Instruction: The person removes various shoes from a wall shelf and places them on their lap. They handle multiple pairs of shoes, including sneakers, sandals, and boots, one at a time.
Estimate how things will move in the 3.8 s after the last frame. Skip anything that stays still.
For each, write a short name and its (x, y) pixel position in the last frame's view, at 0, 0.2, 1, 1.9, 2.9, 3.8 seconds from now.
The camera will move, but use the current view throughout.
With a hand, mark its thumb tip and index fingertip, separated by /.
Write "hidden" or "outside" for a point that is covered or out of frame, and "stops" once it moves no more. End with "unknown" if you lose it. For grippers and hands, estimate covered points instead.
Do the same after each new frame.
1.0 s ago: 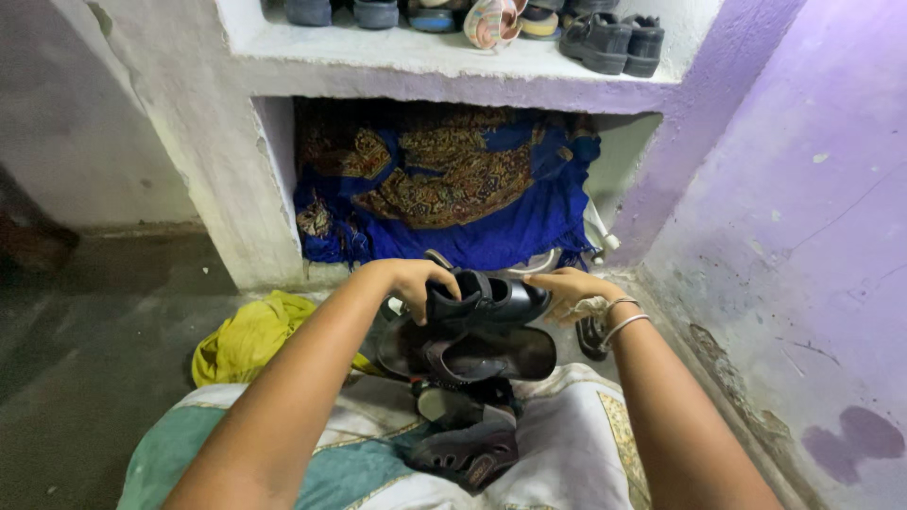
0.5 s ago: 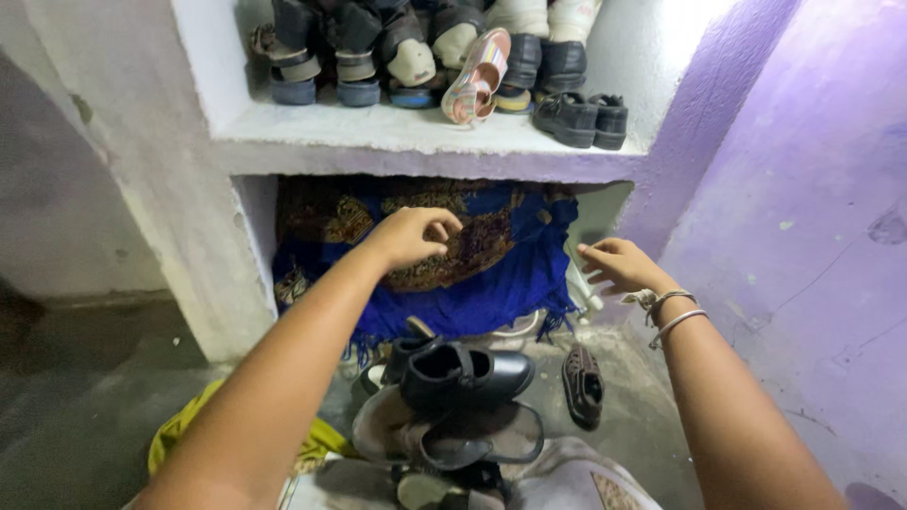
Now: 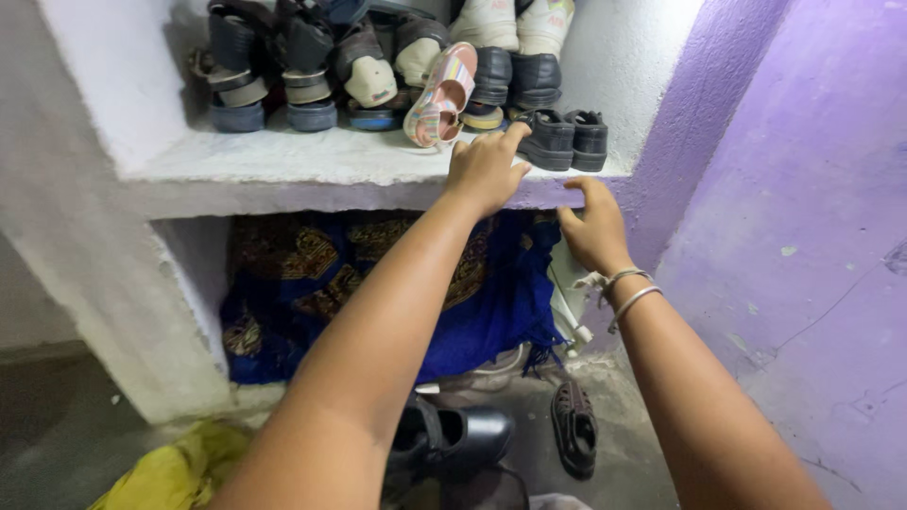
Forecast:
black Mary Jane strap shoe: (543, 139) (543, 139) (504, 131) (495, 103) (428, 434) hidden
small black school shoe: (587, 140) (587, 140) (587, 140) (587, 140) (587, 140) (560, 125)
left hand: (525, 166)/(523, 131) (495, 160)/(488, 143) (512, 152)/(490, 119) (484, 189)/(474, 160) (362, 416)/(382, 383) (457, 146)/(456, 129)
right hand: (561, 209)/(572, 184) (553, 182)/(569, 139) (501, 216)/(514, 163) (531, 206)/(530, 182) (476, 393)/(495, 393) (577, 150)/(597, 106)

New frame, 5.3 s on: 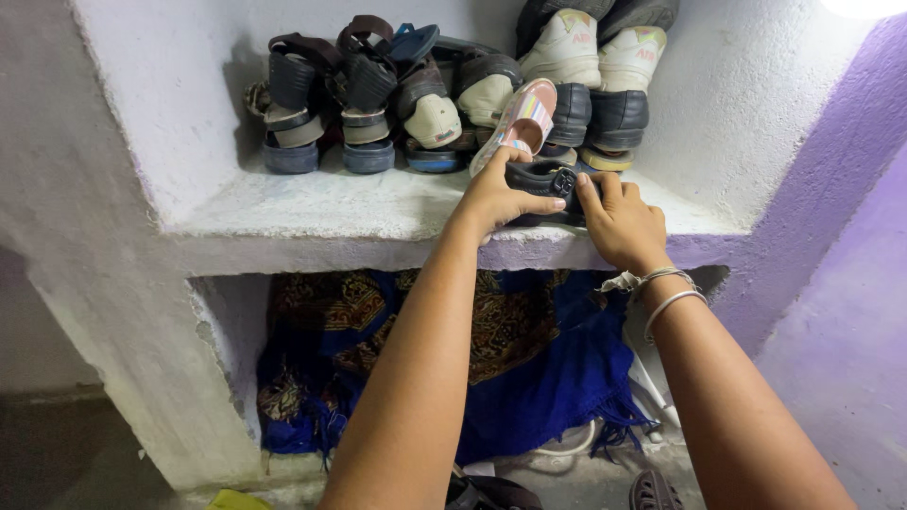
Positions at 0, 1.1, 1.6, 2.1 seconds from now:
small black school shoe: (556, 191) (566, 262) outside outside
left hand: (558, 210)/(529, 162) (545, 292)/(540, 223) outside/(502, 476) outside/(523, 468)
right hand: (581, 185)/(590, 180) (596, 253)/(617, 247) outside/(614, 500) (589, 485)/(607, 467)

